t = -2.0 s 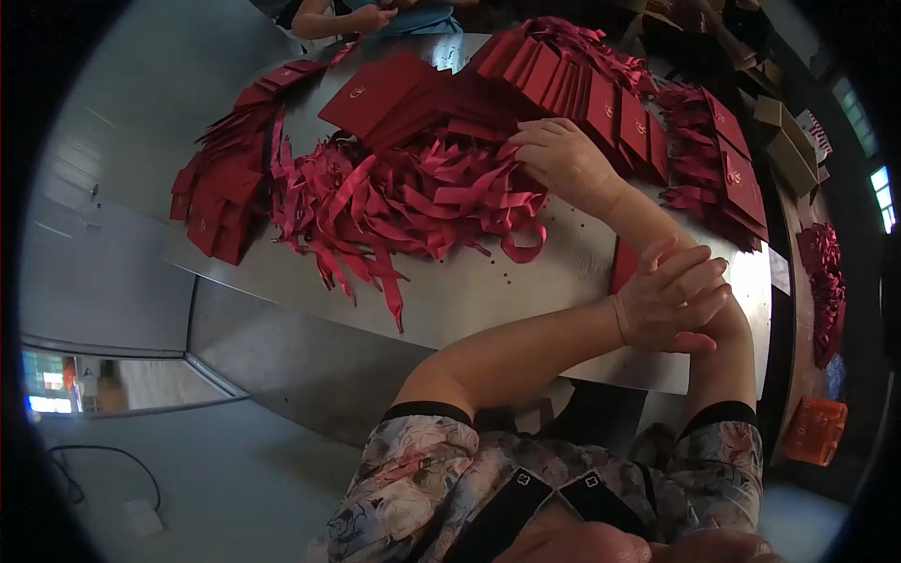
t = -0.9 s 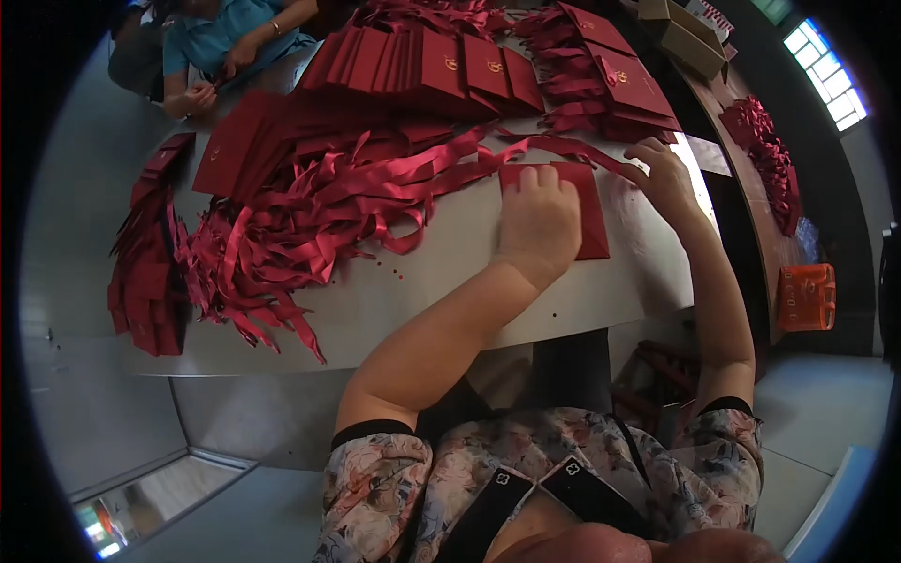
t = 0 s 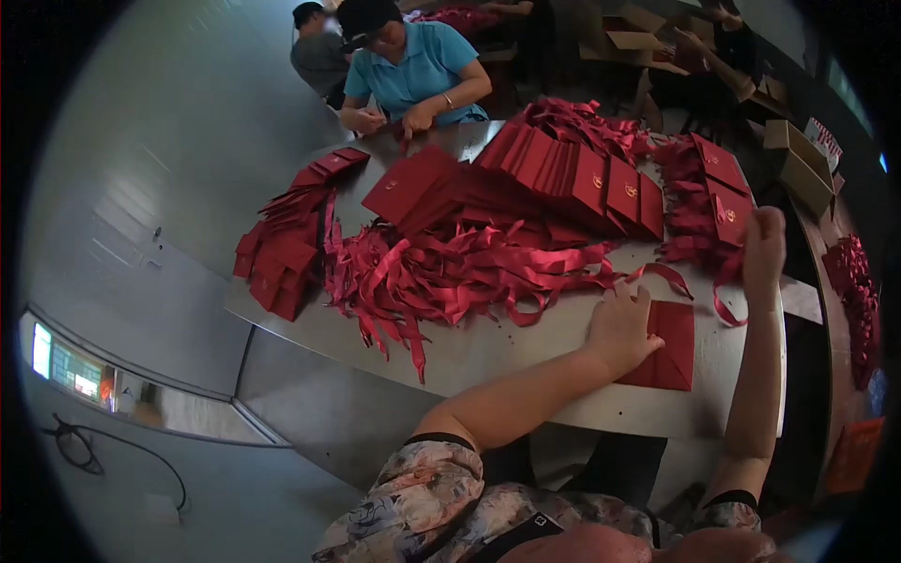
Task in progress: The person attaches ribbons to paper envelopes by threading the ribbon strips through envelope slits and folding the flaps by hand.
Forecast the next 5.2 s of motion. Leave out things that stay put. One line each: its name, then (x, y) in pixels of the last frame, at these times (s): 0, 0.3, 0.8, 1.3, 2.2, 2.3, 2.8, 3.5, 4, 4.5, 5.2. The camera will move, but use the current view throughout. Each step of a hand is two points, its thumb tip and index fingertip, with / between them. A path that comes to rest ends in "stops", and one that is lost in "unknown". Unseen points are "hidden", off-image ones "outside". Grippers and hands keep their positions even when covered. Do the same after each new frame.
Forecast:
red paper envelope bag with gold logo: (656, 345) (658, 346) (654, 346) (657, 348) (658, 349) (659, 352) (659, 318) (665, 308) (669, 310) (669, 313) (672, 319)
red satin ribbon strip: (724, 289) (729, 310) (736, 348) (736, 348) (734, 355) (734, 356) (738, 352) stops
left hand: (654, 340)/(638, 288) (634, 322)/(635, 280) (631, 301)/(627, 277) (630, 291)/(627, 284) (634, 300)/(637, 298) (637, 302)/(641, 299) (636, 284)/(640, 280) (645, 283)/(648, 276) (645, 280)/(648, 275) (651, 280)/(655, 276) (648, 285)/(651, 282)
right hand: (750, 216)/(751, 215) (703, 290)/(707, 280) (657, 311)/(661, 303) (660, 307)/(665, 300) (663, 302)/(668, 294) (663, 301)/(667, 293) (665, 306)/(670, 298) (667, 303)/(672, 295) (665, 303)/(667, 293) (673, 296)/(676, 287) (670, 305)/(672, 299)

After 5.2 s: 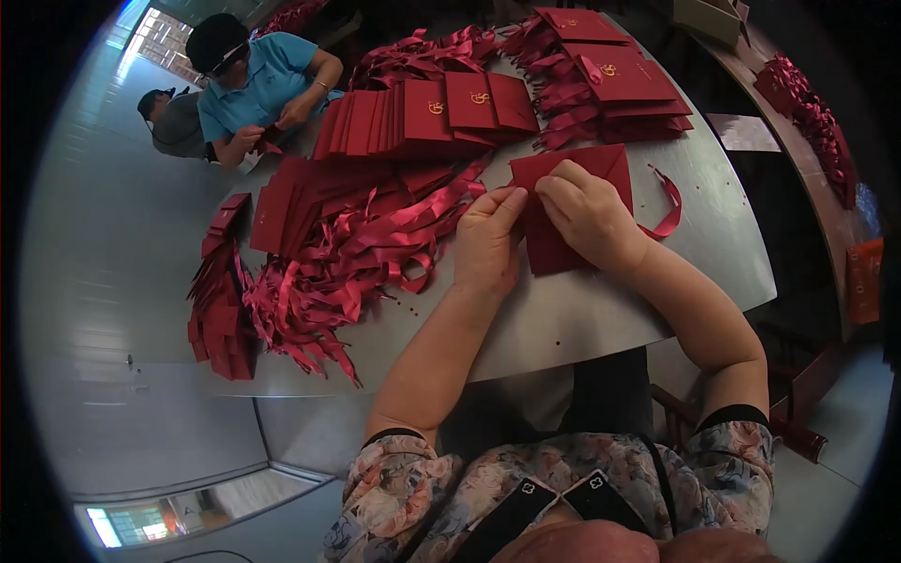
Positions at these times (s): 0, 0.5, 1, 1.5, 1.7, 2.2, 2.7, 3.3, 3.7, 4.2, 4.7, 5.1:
red paper envelope bag with gold logo: (563, 218) (579, 235) (588, 250) (583, 251) (582, 249) (563, 228) (563, 228) (538, 189) (548, 183) (556, 198) stops
red satin ribbon strip: (670, 221) (673, 217) (673, 211) (673, 203) (652, 188) (620, 205) (611, 163) (551, 175) (558, 167) stops
left hand: (517, 192)/(522, 187) (530, 199)/(536, 184) (550, 222)/(560, 216) (525, 227)/(525, 231) (501, 223)/(497, 224) (495, 214)/(487, 219) (506, 215)/(494, 227) (507, 208)/(504, 206) (516, 207)/(510, 195) (516, 211)/(513, 197) (521, 213)/(517, 194) (520, 217)/(515, 193)
right hand: (550, 204)/(548, 197) (554, 195)/(557, 187) (549, 208)/(550, 209) (563, 238)/(557, 209) (571, 240)/(563, 208) (706, 210)/(696, 192) (698, 115)/(671, 94) (560, 224)/(553, 220) (563, 207)/(559, 207) (558, 223)/(556, 220) stops

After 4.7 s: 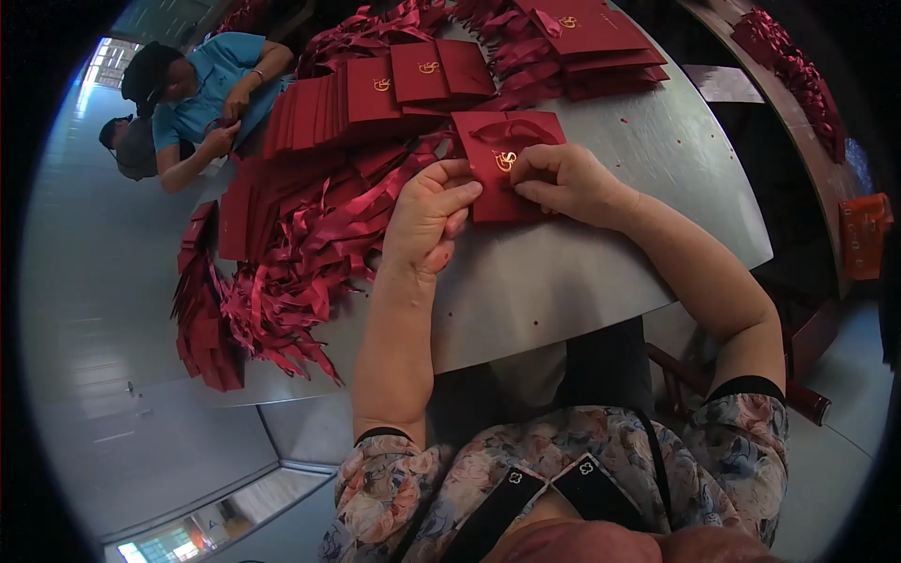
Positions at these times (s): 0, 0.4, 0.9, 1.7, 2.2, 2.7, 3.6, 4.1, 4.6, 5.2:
red paper envelope bag with gold logo: (514, 165) (511, 164) (514, 160) (514, 159) (530, 150) (539, 147) (546, 135) (539, 160) (540, 162) (535, 170)
red satin ribbon strip: (522, 129) (518, 130) (516, 139) (524, 127) (542, 129) (543, 135) (550, 126) (562, 134) (557, 138) (526, 125)
left hand: (478, 188)/(473, 166) (478, 191)/(470, 166) (496, 194)/(482, 167) (473, 180)/(472, 171) (500, 187)/(493, 180) (507, 189)/(495, 188) (506, 191)/(512, 173) (504, 200)/(512, 200) (506, 204)/(502, 199) (510, 206)/(505, 202)
right hand: (522, 190)/(519, 186) (523, 192)/(519, 186) (518, 195)/(517, 191) (519, 187)/(510, 178) (525, 202)/(517, 190) (520, 211)/(519, 199) (526, 184)/(527, 179) (571, 85)/(573, 82) (550, 116)/(549, 116) (548, 116)/(554, 112)

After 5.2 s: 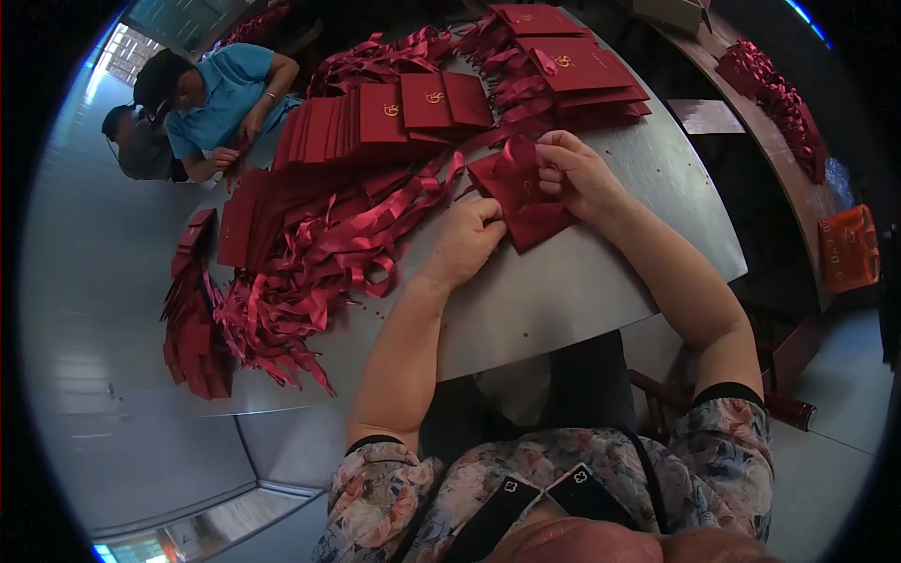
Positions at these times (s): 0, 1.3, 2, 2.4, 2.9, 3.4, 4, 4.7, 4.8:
red paper envelope bag with gold logo: (528, 196) (527, 194) (532, 191) (566, 162) (562, 242) stops
red satin ribbon strip: (521, 155) (469, 225) (469, 198) (458, 166) (482, 267) stops
red satin ribbon strip: hidden hidden hidden hidden (442, 164) (435, 178) (496, 172) (615, 172) (642, 164)
left hand: (505, 227)/(500, 223) (428, 235)/(426, 236) (420, 207)/(422, 212) (380, 206)/(381, 213) (318, 191)/(350, 202) (425, 188)/(412, 156) (454, 201)/(462, 192) (454, 187)/(451, 173) (463, 193)/(470, 186)
right hand: (542, 147)/(547, 143) (548, 134)/(534, 134) (549, 256)/(530, 202) (594, 178)/(591, 137) (476, 167)/(461, 148) (467, 179)/(446, 166) (553, 144)/(552, 136) (495, 190)/(493, 178) (538, 157)/(541, 152)

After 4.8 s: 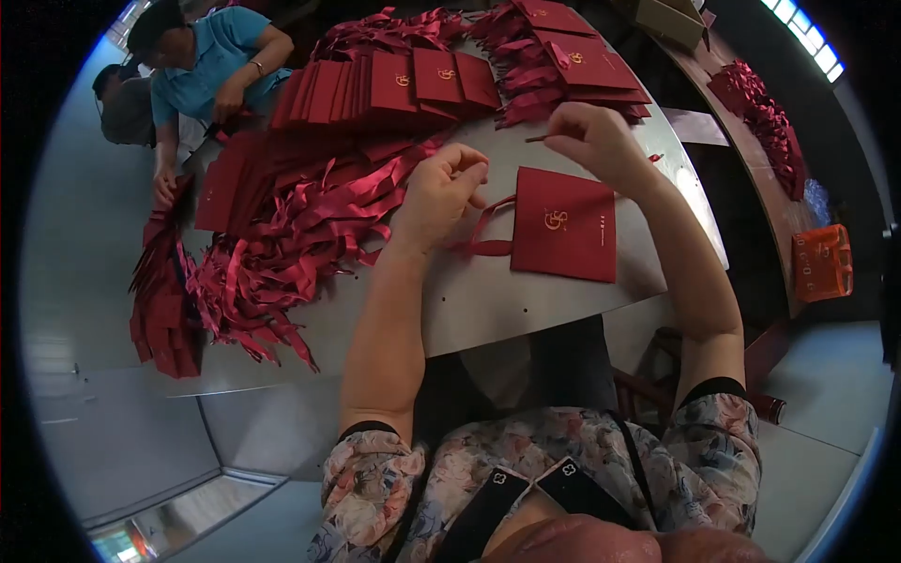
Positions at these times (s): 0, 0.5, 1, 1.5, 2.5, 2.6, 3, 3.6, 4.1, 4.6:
red paper envelope bag with gold logo: (565, 225) (564, 224) (567, 220) (571, 217) (569, 217) (570, 216) (565, 215) (559, 214) (564, 216) (535, 172)
red satin ribbon strip: (650, 159) (661, 220) (660, 223) (662, 222) (661, 217) (661, 217) (658, 218) (661, 216) (659, 216) (657, 191)
left hand: (481, 164)/(485, 160) (516, 171)/(519, 176) (534, 166)/(534, 166) (540, 169)/(547, 170) (539, 182)/(541, 172) (542, 182)/(544, 173) (534, 169)/(536, 167) (518, 168)/(504, 178) (535, 170)/(520, 180) (495, 148)/(495, 149)
right hand: (555, 140)/(557, 136) (572, 205)/(576, 198) (576, 203)/(577, 195) (578, 199)/(579, 187) (571, 198)/(570, 186) (571, 199)/(570, 187) (570, 198)/(567, 187) (572, 204)/(570, 195) (571, 202)/(568, 191) (532, 152)/(534, 143)

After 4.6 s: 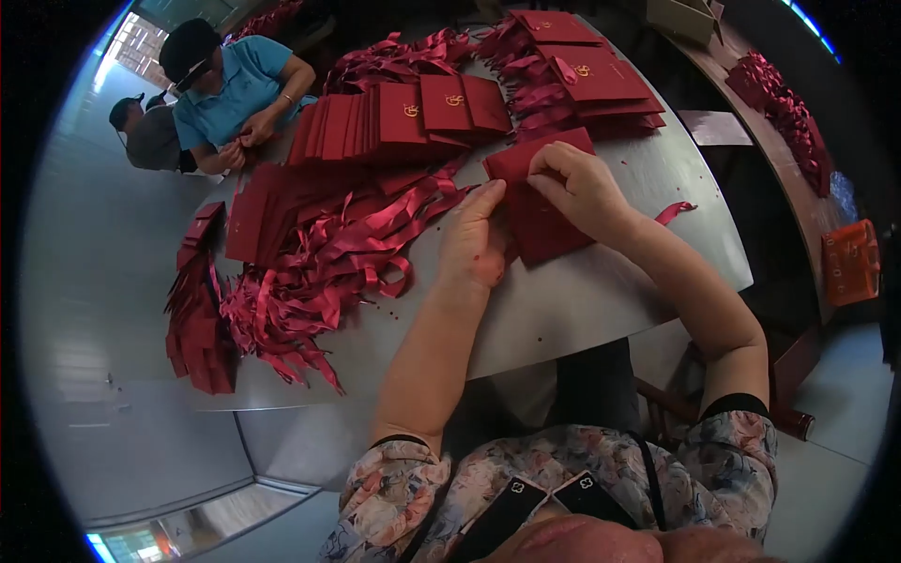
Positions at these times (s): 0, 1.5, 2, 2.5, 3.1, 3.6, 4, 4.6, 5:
red paper envelope bag with gold logo: (543, 200) (556, 206) (561, 201) (555, 205) (553, 204) (563, 212) (555, 226) stops
red satin ribbon strip: (669, 213) (655, 210) (655, 213) (654, 213) (654, 213) (655, 215) (644, 214) stops
left hand: (500, 179)/(501, 179) (509, 186)/(507, 180) (508, 188)/(509, 181) (503, 182)/(512, 177) (508, 189)/(507, 185) (516, 196)/(518, 197) (514, 197)/(516, 195) (503, 190)/(508, 187) (510, 189)/(513, 189)
right hand: (537, 180)/(539, 170) (538, 191)/(536, 178) (539, 185)/(542, 175) (538, 179)/(543, 173) (536, 189)/(538, 184) (543, 201)/(539, 192) (533, 213)/(530, 203) (531, 190)/(534, 183) (531, 187)/(534, 180)

